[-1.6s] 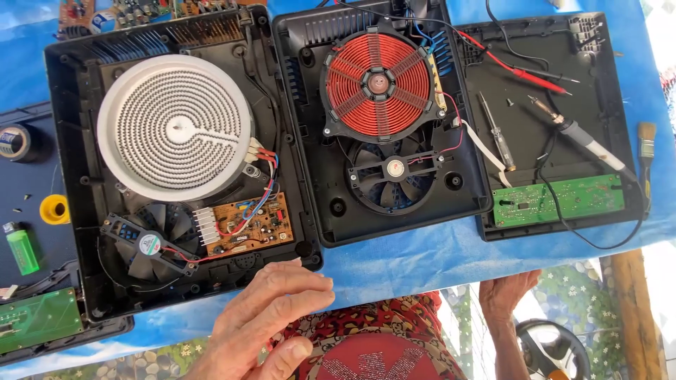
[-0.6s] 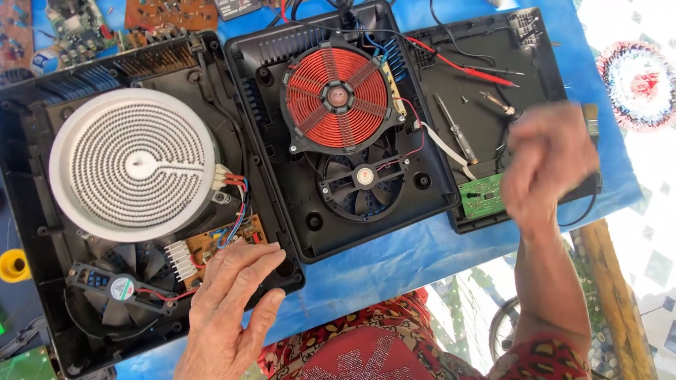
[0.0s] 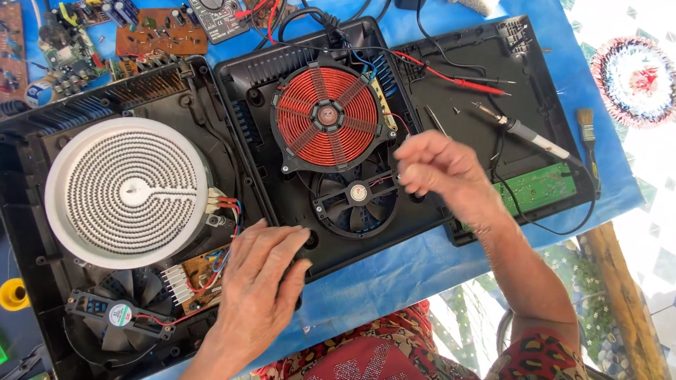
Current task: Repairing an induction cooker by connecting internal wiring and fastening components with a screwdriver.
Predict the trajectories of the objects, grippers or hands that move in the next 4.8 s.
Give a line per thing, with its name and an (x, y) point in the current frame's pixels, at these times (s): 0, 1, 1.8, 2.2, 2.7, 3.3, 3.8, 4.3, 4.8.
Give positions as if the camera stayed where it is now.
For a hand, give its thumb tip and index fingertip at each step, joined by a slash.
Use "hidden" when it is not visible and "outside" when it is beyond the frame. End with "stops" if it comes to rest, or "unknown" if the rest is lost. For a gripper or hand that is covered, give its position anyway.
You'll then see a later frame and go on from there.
clear-handled tester screwdriver: (436, 121) (436, 121) (436, 121) (436, 121) (436, 121) (436, 121) (436, 121) (436, 121) (469, 126)
left hand: (309, 262)/(304, 231) (300, 223)/(309, 229) (291, 222)/(305, 236) (297, 221)/(299, 248) (295, 238)/(301, 250) (290, 226)/(304, 236) (300, 238)/(310, 256) (316, 236)/(311, 236) (306, 229)/(298, 230)
right hand: (408, 171)/(402, 152) (315, 218)/(299, 211) (313, 224)/(300, 210) (308, 230)/(300, 219) (309, 233)/(303, 220) (312, 224)/(308, 216) (320, 242)/(322, 244) (459, 140)/(462, 134) (471, 144)/(480, 142)

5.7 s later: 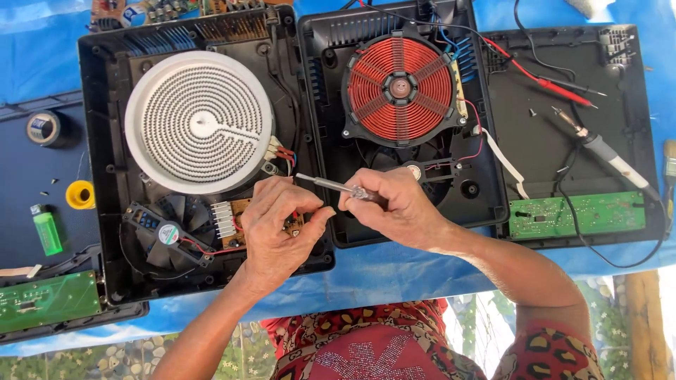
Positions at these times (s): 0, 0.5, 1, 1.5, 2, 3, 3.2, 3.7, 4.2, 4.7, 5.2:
clear-handled tester screwdriver: (343, 189) (317, 213) (345, 189) (381, 168) (400, 171) (428, 189) (429, 194) (423, 201) (436, 171) (426, 166) (431, 181)
left hand: (332, 198)/(320, 205) (332, 207)/(320, 212) (346, 221)/(332, 201) (352, 213)/(352, 205) (363, 211)/(367, 205) (390, 203)/(395, 198) (394, 205)/(397, 199) (392, 211)/(396, 205) (390, 205)/(399, 198) (399, 214)/(405, 200) (393, 211)/(400, 200)
right hand: (348, 200)/(346, 207) (324, 212)/(326, 222) (344, 207)/(354, 221) (379, 199)/(375, 200) (392, 198)/(389, 195) (411, 181)/(424, 181) (410, 183)/(423, 184) (405, 191)/(418, 195) (416, 191)/(418, 195) (413, 197)/(415, 195) (416, 194)/(423, 186)

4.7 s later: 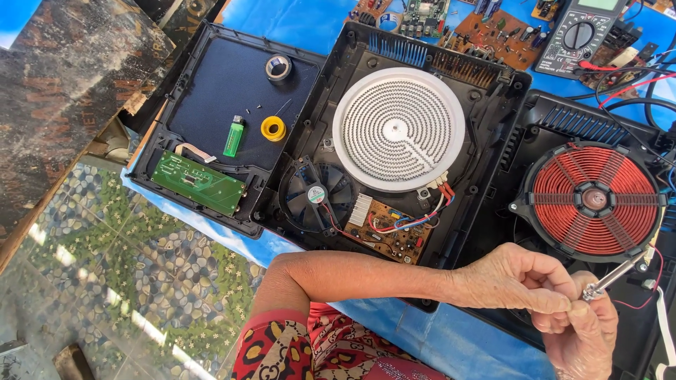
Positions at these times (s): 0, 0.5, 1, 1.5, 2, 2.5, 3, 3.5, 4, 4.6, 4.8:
clear-handled tester screwdriver: (606, 282) (591, 298) (583, 284) (595, 289) (594, 289) (584, 297) (557, 307) (559, 298) (585, 287) (593, 274) (601, 275)
left hand: (555, 308)/(568, 299) (542, 301)/(556, 295) (543, 286)/(555, 288) (546, 294)/(559, 291) (544, 288)/(557, 287) (539, 295)/(550, 293) (532, 292)/(546, 292) (543, 288)/(548, 290) (553, 284)/(559, 286) (552, 286)/(557, 289) (556, 289)/(559, 293)
right hand: (574, 302)/(571, 300) (563, 299)/(578, 296) (562, 293)/(575, 290) (563, 296)/(574, 293) (563, 295)/(577, 292) (556, 294)/(577, 291) (550, 288)/(562, 285) (558, 283)/(561, 285) (566, 286)/(565, 283) (577, 289)/(571, 282) (582, 293)/(576, 284)

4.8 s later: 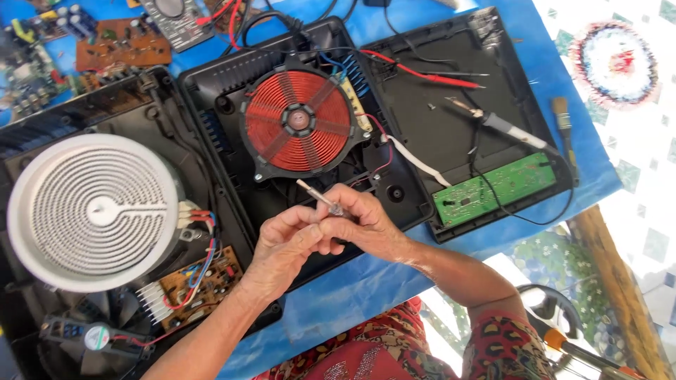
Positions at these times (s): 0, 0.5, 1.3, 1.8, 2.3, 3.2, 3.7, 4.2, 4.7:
clear-handled tester screwdriver: (323, 199) (348, 142) (292, 180) (280, 176) (274, 172) (227, 158) (222, 161) (225, 167) (229, 172)
left hand: (321, 227)/(327, 225) (284, 204)/(284, 192) (260, 192)/(253, 170) (260, 194)/(252, 179) (260, 193)/(253, 180) (249, 172)/(244, 167) (253, 170)/(239, 180) (244, 175)/(232, 177) (246, 179)/(241, 176)
right hand: (324, 224)/(319, 219) (356, 170)/(355, 152) (282, 184)/(269, 172) (269, 177)/(263, 167) (262, 169)/(259, 164) (216, 173)/(204, 148) (221, 174)/(207, 162) (216, 181)/(218, 164) (218, 193)/(203, 174)

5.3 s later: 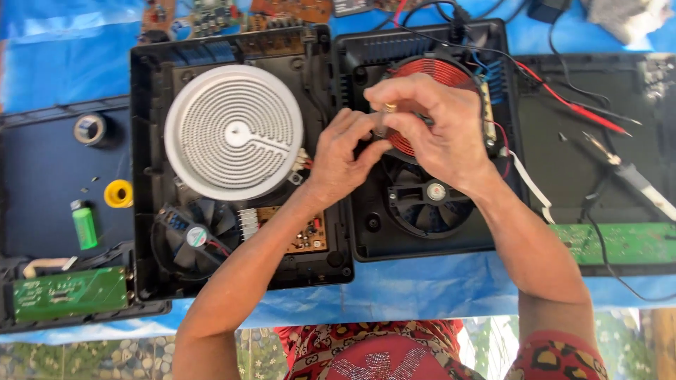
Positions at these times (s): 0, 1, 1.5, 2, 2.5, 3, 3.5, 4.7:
clear-handled tester screwdriver: (386, 114) (385, 116) (397, 124) (384, 128) (373, 126) (372, 129) (369, 132) (380, 155)
left hand: (390, 142)/(379, 129) (391, 144)/(377, 143) (377, 143)/(373, 141) (372, 147)/(370, 140) (372, 142)/(365, 140) (371, 144)/(366, 140) (372, 144)/(366, 140) (382, 138)/(373, 138)
right hand: (386, 121)/(380, 98) (373, 125)/(377, 102) (364, 131)/(373, 98) (381, 132)/(382, 107) (377, 127)/(368, 104) (383, 127)/(366, 104) (376, 130)/(362, 110) (372, 158)/(371, 139)

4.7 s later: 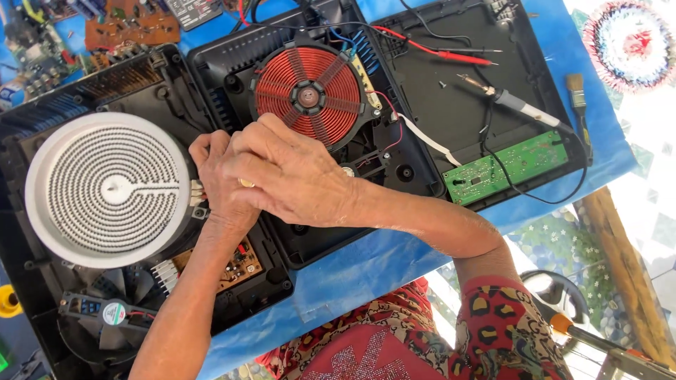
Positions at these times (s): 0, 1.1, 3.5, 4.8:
clear-handled tester screwdriver: (247, 182) hidden (471, 68) outside
small silver screw: hidden (271, 179) (440, 116) (440, 116)
black multimeter probe with lead: (463, 50) (463, 50) hidden (392, 14)
left hand: (268, 152)/(257, 156) (264, 174)/(266, 164) outside outside
right hand: (242, 186)/(228, 170) (286, 180)/(273, 170) (452, 82)/(453, 69) outside

